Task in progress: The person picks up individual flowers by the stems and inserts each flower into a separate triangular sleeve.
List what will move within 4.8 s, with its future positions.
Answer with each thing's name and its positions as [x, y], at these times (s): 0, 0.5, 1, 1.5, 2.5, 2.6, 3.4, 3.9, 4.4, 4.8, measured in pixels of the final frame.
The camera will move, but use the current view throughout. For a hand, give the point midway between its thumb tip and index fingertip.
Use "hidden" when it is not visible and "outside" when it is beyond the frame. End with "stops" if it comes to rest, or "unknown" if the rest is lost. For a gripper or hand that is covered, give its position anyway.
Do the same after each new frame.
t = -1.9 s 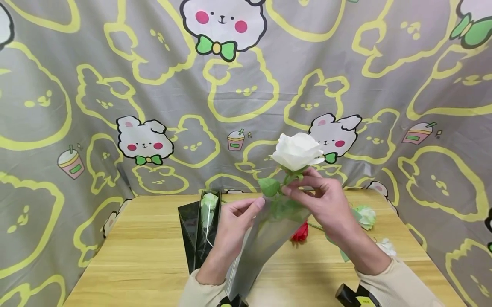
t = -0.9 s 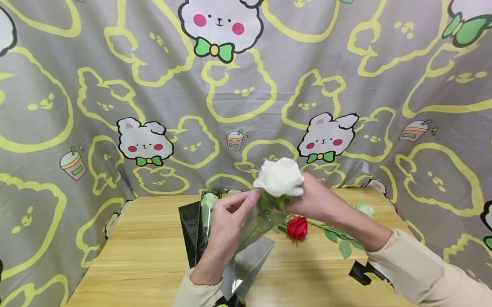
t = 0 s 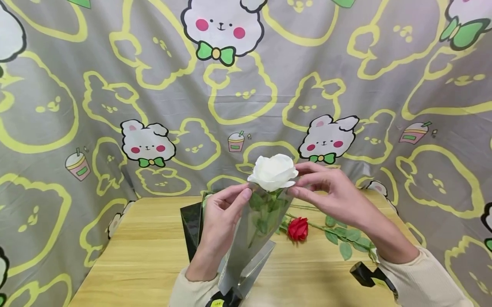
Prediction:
white rose: [273, 175] [270, 178] [266, 174] [262, 163] [252, 158] [255, 157] [258, 178] [262, 179] [259, 180] [259, 171]
translucent gray triangular sleeve: [255, 232] [270, 239] [262, 226] [273, 222] [269, 218] [268, 218] [263, 233] [266, 235] [265, 236] [262, 229]
left hand: [250, 191] [255, 195] [248, 185] [258, 180] [250, 167] [251, 168] [269, 191] [277, 193] [278, 193] [262, 192]
right hand: [290, 196] [288, 199] [293, 191] [289, 179] [286, 216] [285, 215] [278, 184] [275, 190] [264, 194] [263, 187]

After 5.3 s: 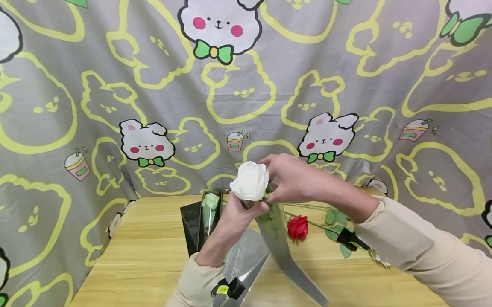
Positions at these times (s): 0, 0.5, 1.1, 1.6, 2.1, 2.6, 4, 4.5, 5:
white rose: [251, 183] [239, 178] [253, 180] [261, 181] [262, 180] [260, 173] [258, 155] [253, 150] [250, 145]
translucent gray triangular sleeve: [275, 236] [259, 234] [256, 237] [261, 234] [260, 236] [260, 230] [253, 216] [255, 207] [259, 200]
left hand: [267, 192] [253, 183] [264, 189] [250, 193] [247, 197] [244, 189] [233, 170] [230, 158] [229, 151]
right hand: [276, 197] [268, 189] [274, 204] [278, 202] [278, 203] [282, 190] [283, 166] [279, 150] [277, 141]

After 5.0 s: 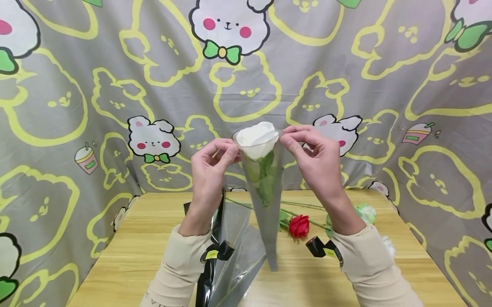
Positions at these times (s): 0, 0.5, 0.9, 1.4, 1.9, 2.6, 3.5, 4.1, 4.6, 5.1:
white rose: [258, 143] [261, 146] [261, 149] [262, 148] [255, 150] [257, 148] [249, 134] [247, 132] [261, 134] [214, 150]
translucent gray triangular sleeve: [265, 196] [268, 201] [266, 198] [266, 195] [257, 192] [256, 193] [256, 178] [258, 175] [266, 182] [218, 222]
left hand: [237, 148] [239, 149] [242, 150] [240, 143] [233, 132] [234, 130] [227, 114] [222, 114] [272, 191] [222, 201]
right hand: [283, 140] [283, 141] [286, 139] [286, 137] [288, 139] [277, 159] [277, 140] [272, 136] [287, 136] [299, 196]

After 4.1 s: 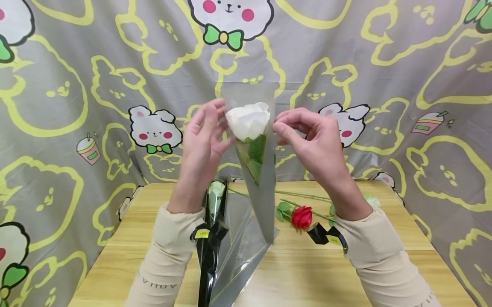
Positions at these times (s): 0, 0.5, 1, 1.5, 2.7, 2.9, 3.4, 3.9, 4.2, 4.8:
white rose: [248, 124] [263, 126] [213, 143] [241, 187] [271, 192] [271, 192] [271, 192] hidden hidden hidden
translucent gray triangular sleeve: [259, 171] [264, 178] [218, 217] [240, 238] [244, 254] stops
red rose: [301, 217] [301, 217] [301, 217] [297, 217] [327, 233] [344, 237] [330, 212] [343, 209] [340, 206] [331, 208]
black triangular sleeve: [185, 214] [185, 214] [185, 214] [185, 214] [204, 214] [203, 215] [210, 196] [242, 190] [241, 194] [240, 184]
left hand: [223, 104] [275, 184] [224, 193] [246, 224] [195, 215] [192, 210] [204, 191] [247, 194] [240, 194] [232, 193]
right hand: [275, 128] [291, 128] [303, 189] [294, 209] [321, 221] [339, 220] [329, 213] [338, 207] [331, 202] [330, 205]

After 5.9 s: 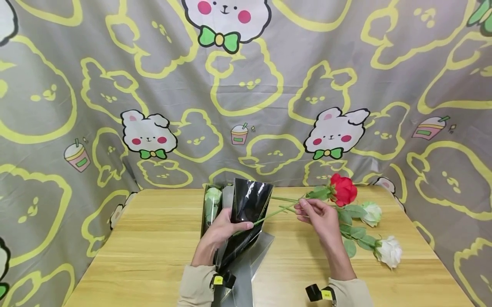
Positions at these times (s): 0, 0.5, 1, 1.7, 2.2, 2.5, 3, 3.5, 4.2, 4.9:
red rose: [342, 190] [366, 184] [398, 191] [419, 188] [391, 172] [378, 169] [354, 169] [354, 170] [330, 178] [329, 184]
black triangular sleeve: [244, 222] [247, 222] [250, 226] [256, 231] [261, 239] [263, 243] [265, 237] [268, 238] stops
left hand: [252, 224] [244, 218] [253, 226] [257, 238] [264, 242] [268, 246] [266, 238] [267, 239] [270, 233] [272, 234]
right hand: [303, 202] [323, 195] [351, 190] [359, 190] [339, 189] [329, 190] [309, 198] [311, 197] [294, 210] [318, 195]

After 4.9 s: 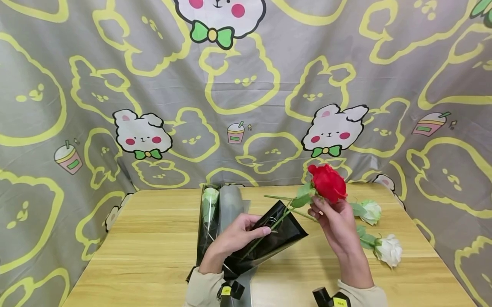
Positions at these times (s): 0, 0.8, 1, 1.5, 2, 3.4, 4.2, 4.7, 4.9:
red rose: [327, 183] [317, 169] [323, 175] [323, 179] [318, 168] [293, 120] [298, 98] [281, 121] [281, 130]
black triangular sleeve: [268, 238] [266, 233] [269, 235] [271, 237] [267, 235] [274, 212] [283, 200] [281, 196] [280, 200]
left hand: [270, 235] [270, 225] [273, 229] [272, 234] [265, 226] [268, 177] [267, 159] stops
right hand: [316, 195] [317, 192] [314, 194] [309, 198] [304, 186] [285, 140] [288, 119] [281, 139] [281, 148]

